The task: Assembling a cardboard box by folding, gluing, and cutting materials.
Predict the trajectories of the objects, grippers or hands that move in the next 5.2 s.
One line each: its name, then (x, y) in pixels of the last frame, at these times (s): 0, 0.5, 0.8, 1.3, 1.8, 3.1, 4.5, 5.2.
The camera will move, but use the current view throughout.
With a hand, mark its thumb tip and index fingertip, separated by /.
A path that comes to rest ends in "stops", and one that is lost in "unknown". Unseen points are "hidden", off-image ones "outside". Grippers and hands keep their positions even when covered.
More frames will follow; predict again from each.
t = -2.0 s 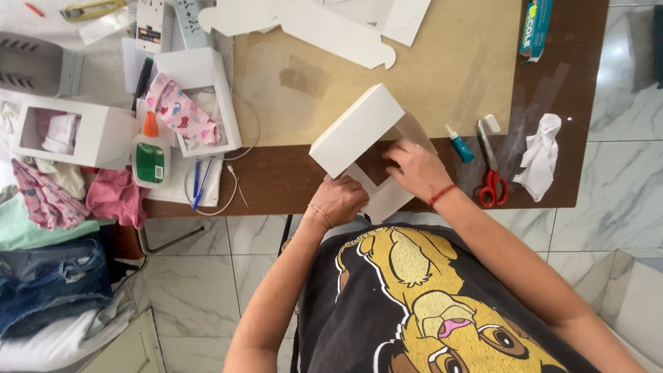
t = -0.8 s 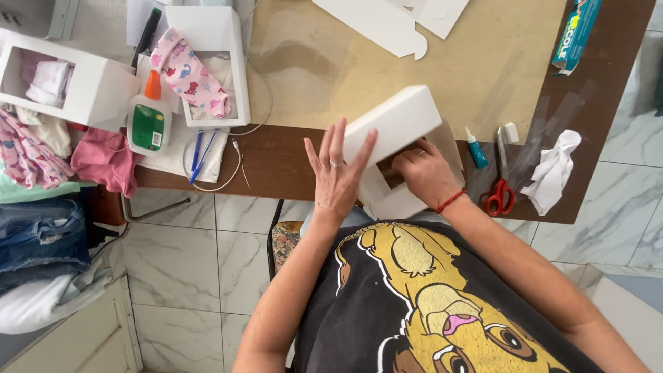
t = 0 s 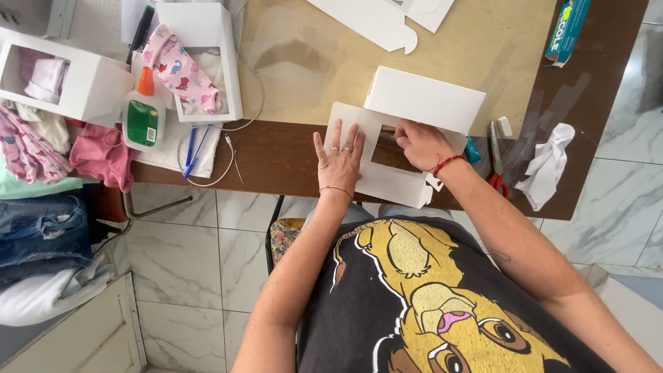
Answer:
left hand: (358, 177)/(362, 133) (357, 173)/(361, 134) (356, 170)/(361, 135) (350, 161)/(361, 134) (351, 160)/(362, 135) (358, 174)/(361, 136) (408, 205)/(423, 197) (405, 206)/(426, 195)
right hand: (399, 140)/(400, 138) (398, 141)/(398, 139) (397, 142)/(399, 141) (415, 137)/(422, 136) (413, 147)/(415, 144) (428, 159)/(429, 159) (425, 175)/(429, 174) (427, 172)/(429, 173)

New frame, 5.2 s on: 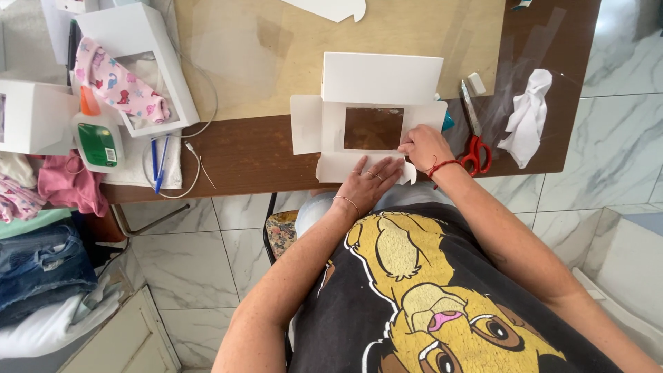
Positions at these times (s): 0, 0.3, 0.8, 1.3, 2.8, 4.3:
clear plastic sheet: (374, 128) (377, 130) (386, 122) hidden hidden (417, 140)
left hand: (382, 186)/(402, 172) (377, 173)/(383, 168) (342, 173)/(330, 134) (340, 173)/(323, 132) (342, 172)/(324, 132) (373, 185)/(375, 155)
right hand: (400, 148)/(404, 148) (403, 148)/(413, 141) (348, 147)/(333, 132) (355, 143)/(332, 122) (342, 140)/(343, 131) (419, 156)/(424, 164)

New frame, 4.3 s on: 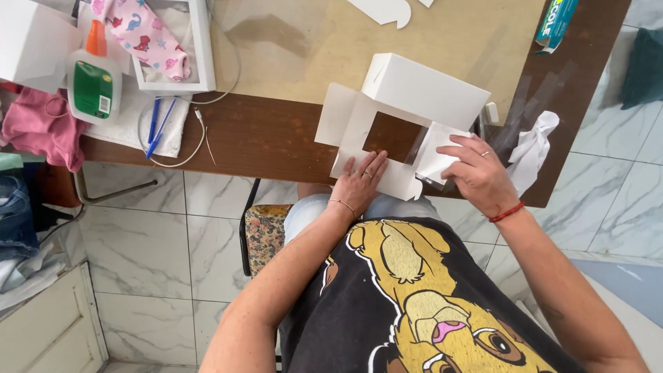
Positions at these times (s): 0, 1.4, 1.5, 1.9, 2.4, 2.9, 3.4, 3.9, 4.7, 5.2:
white cardboard box with window cutout: (402, 124) (405, 127) (403, 128) (392, 116) (393, 115) (399, 115) (405, 116) (396, 117) (390, 111) (389, 112)
clear plastic sheet: (430, 153) (458, 159) (460, 158) (476, 149) (461, 147) (502, 68) stops
left hand: (377, 190)/(387, 161) (385, 193)/(389, 161) (381, 189)/(388, 158) (365, 181)/(377, 151) (401, 174)/(416, 163) (394, 175)/(423, 157) (330, 157)/(326, 150) (351, 137)/(356, 120) (343, 159)/(339, 107) (342, 159)/(338, 108)
right hand: (441, 167)/(444, 176) (500, 171)/(492, 179) (498, 171)/(496, 178) (515, 163)/(517, 169) (489, 170)/(494, 171) outside (592, 123)/(610, 114) (394, 146)/(394, 141) (351, 127)/(359, 128) (348, 135)/(354, 127)

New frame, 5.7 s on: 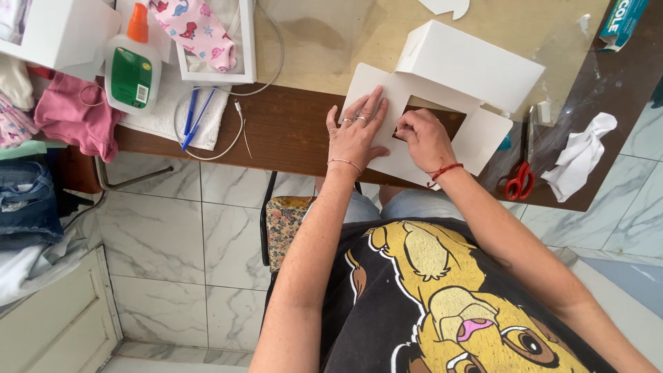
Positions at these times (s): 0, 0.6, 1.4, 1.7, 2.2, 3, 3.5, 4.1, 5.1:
white cardboard box with window cutout: (441, 107) (440, 109) (441, 110) (421, 105) (405, 102) stops
left hand: (384, 156)/(386, 103) (384, 155)/(385, 102) (384, 153)/(387, 101) (378, 153)/(368, 102) (405, 171)/(427, 151) (397, 189)/(415, 160) (397, 188)/(415, 160) (396, 188)/(415, 160) (421, 175)/(433, 162)
right hand: (396, 130)/(399, 131) (392, 129)/(396, 128) (398, 134)/(398, 133) (538, 119)/(537, 124) (516, 120)/(523, 116) (421, 134)/(425, 132) (415, 145)/(423, 138) (422, 144)/(422, 138) (438, 140)/(443, 138)

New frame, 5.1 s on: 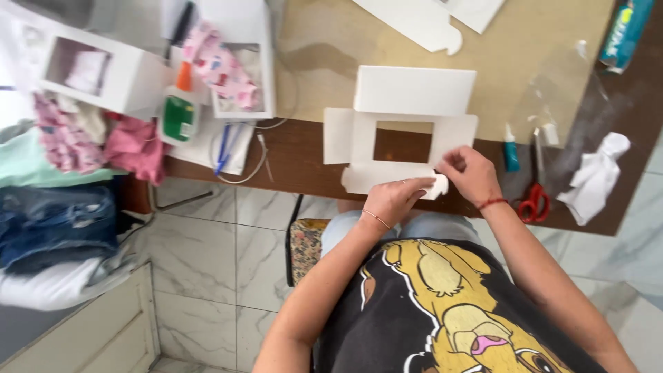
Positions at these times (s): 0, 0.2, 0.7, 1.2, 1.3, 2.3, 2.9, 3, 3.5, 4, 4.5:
red-handled scissors: (537, 183) (537, 183) (537, 183) (537, 183) (537, 183) (537, 183) (537, 183) (537, 183) (537, 183) (537, 183) (550, 183)
clear plastic sheet: hidden (312, 60) (312, 33) (325, 24) (313, 65) (410, 141) (411, 144) (411, 143) (413, 142) (514, 187) (636, 143)
left hand: (421, 193)/(432, 180) (384, 169)/(382, 155) (330, 66)/(302, 35) (296, 51)/(294, 57) (287, 105)/(289, 110) (373, 149)/(368, 138) (372, 151)/(369, 144) (372, 153)/(365, 145) (379, 154)/(368, 146) (462, 189)/(456, 173) (484, 120)/(477, 106)
right hand: (441, 160)/(447, 159) (441, 159)/(449, 157) (464, 173)/(465, 162) (475, 176)/(473, 164) (468, 169)/(467, 157) (439, 152)/(441, 149) (434, 153)/(438, 151) (433, 154)/(438, 153) (434, 155)/(438, 155) (484, 213)/(481, 209) (537, 211)/(550, 191)

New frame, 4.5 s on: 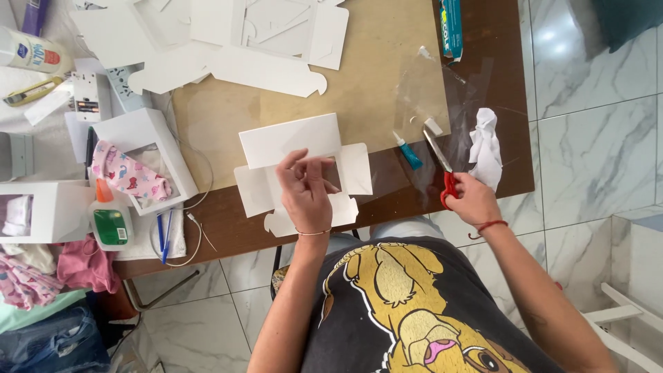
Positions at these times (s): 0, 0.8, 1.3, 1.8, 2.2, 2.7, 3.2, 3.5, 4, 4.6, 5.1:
red-handled scissors: (446, 171) (452, 205) (452, 173) (422, 186) (407, 191) (404, 189) (394, 181) (372, 181) (405, 170) (434, 174) (429, 174)
clear plastic sheet: (357, 166) (358, 165) (226, 150) (199, 129) (205, 132) stops
clear plastic sheet: (212, 124) (212, 124) (212, 124) (202, 123) (194, 122) (190, 130) (114, 162) (245, 198) (304, 203) (318, 181) (317, 181)
left hand: (313, 161)/(304, 152) (317, 145)/(307, 138) (222, 138)/(223, 132) (223, 152)/(199, 119) (225, 161)/(201, 108) (195, 142)/(179, 121) (82, 157)/(79, 148) (220, 220)/(216, 215) (283, 215)/(279, 207) (287, 190)/(285, 183) (284, 189)/(282, 181)
right hand: (445, 199)/(451, 177) (437, 247)/(433, 214) (408, 202)/(421, 200) (380, 216)/(390, 212) (367, 218)/(376, 214) (363, 219)/(373, 213) (355, 220)/(363, 213) (333, 227)/(350, 204) (372, 202)/(393, 190) (403, 204)/(420, 195) (400, 205)/(414, 194)

